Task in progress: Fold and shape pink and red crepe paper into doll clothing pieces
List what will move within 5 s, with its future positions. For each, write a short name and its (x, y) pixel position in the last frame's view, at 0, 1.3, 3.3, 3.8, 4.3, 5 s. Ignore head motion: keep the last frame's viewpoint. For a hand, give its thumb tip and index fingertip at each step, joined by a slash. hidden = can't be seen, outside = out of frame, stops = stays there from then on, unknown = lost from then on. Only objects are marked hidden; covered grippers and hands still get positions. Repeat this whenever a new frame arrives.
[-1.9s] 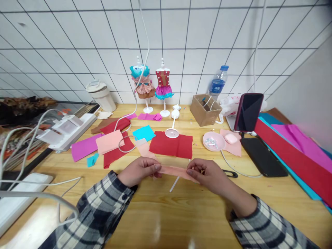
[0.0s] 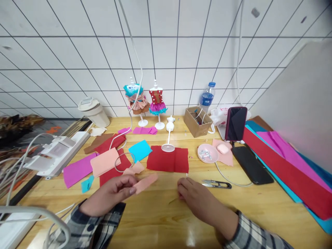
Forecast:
pink crepe paper strip: (144, 184) (109, 161) (97, 177) stops
red crepe paper sheet: (168, 159) (166, 185) (169, 175) (177, 165) (177, 167) (171, 170)
bare white mini mannequin: (169, 133) (169, 133) hidden (180, 139) (178, 140) (177, 142)
thin white strip: (186, 177) hidden hidden hidden hidden (202, 144)
left hand: (136, 188)/(132, 194) (111, 166)/(108, 160) unknown
right hand: (183, 195)/(181, 197) (178, 187)/(175, 180) (171, 160)/(165, 154) (172, 152)/(176, 148) (170, 154)/(178, 151) (164, 159)/(172, 150)

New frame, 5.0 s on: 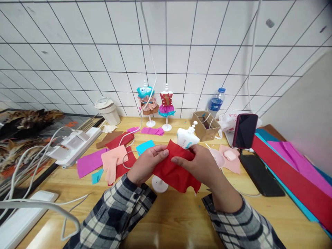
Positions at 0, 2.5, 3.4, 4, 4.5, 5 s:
red crepe paper sheet: (176, 169) (172, 165) (172, 180) (174, 188) (175, 187) (172, 185)
bare white mini mannequin: (184, 142) hidden (167, 154) stops
pink crepe paper scrap: (130, 184) (130, 184) (130, 184) (137, 194) (133, 153) (147, 147)
right hand: (172, 157)/(179, 150) (191, 159)/(194, 160) (180, 198)/(174, 190) (177, 205)/(173, 192) (178, 202)/(174, 190) (173, 205)/(172, 189)

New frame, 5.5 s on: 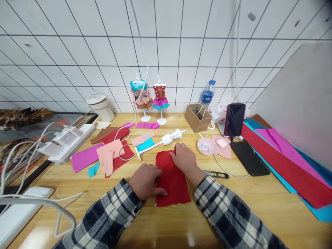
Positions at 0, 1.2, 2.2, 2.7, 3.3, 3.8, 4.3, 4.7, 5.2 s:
red crepe paper sheet: (172, 178) (157, 156) (155, 159) (155, 159) (155, 158) (158, 155) (171, 169) (160, 158) (156, 157)
black thread snips: (216, 174) (209, 173) (176, 170) (192, 162) (201, 163) (180, 175) (188, 162) (185, 173) (174, 182)
left hand: (167, 195)/(158, 182) (161, 170)/(160, 159) (163, 165)/(164, 165) (161, 166)/(159, 156) (159, 165)/(157, 156) (159, 167)/(155, 152) (169, 181)/(175, 168) (161, 166)/(160, 156) (162, 167)/(160, 157)
right hand: (172, 153)/(175, 151) (215, 176)/(209, 172) (163, 172)/(166, 172) (187, 162)/(185, 160) (207, 164)/(198, 160) (174, 165)/(173, 171) (177, 165)/(176, 160) (180, 161)/(175, 162) (172, 172)/(169, 185)

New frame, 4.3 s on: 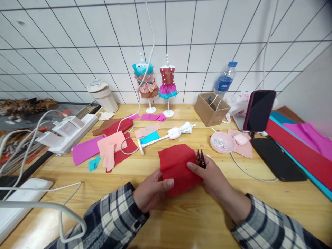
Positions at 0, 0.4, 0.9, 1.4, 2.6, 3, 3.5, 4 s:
red crepe paper sheet: (179, 167) (166, 154) (162, 153) (164, 154) (165, 155) stops
black thread snips: (201, 161) (197, 173) (183, 184) stops
left hand: (178, 183)/(185, 167) (168, 164)/(167, 152) (168, 165)/(166, 153) (171, 166)/(165, 147) (174, 166)/(161, 147) (174, 168)/(163, 150) stops
right hand: (187, 163)/(186, 157) (191, 159)/(184, 159) (181, 172)/(177, 187) (181, 173)/(179, 188) (179, 174)/(180, 191) (180, 173)/(179, 189) (180, 174)/(181, 192) (180, 173)/(180, 188)

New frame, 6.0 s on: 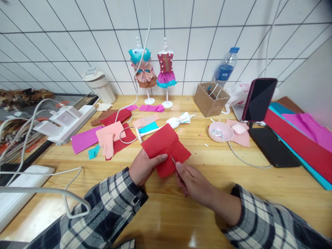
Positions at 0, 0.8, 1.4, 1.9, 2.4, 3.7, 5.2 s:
left hand: (168, 155)/(168, 146) (171, 160)/(172, 150) (168, 155)/(169, 147) (169, 157)/(168, 148) (171, 158)/(169, 148) (174, 161)/(172, 152) (171, 158)/(169, 149)
right hand: (177, 162)/(180, 181) (177, 162)/(178, 180) (176, 163)/(179, 181) (177, 162)/(177, 180) (175, 162)/(173, 178) (176, 162)/(171, 179) (176, 162)/(169, 176)

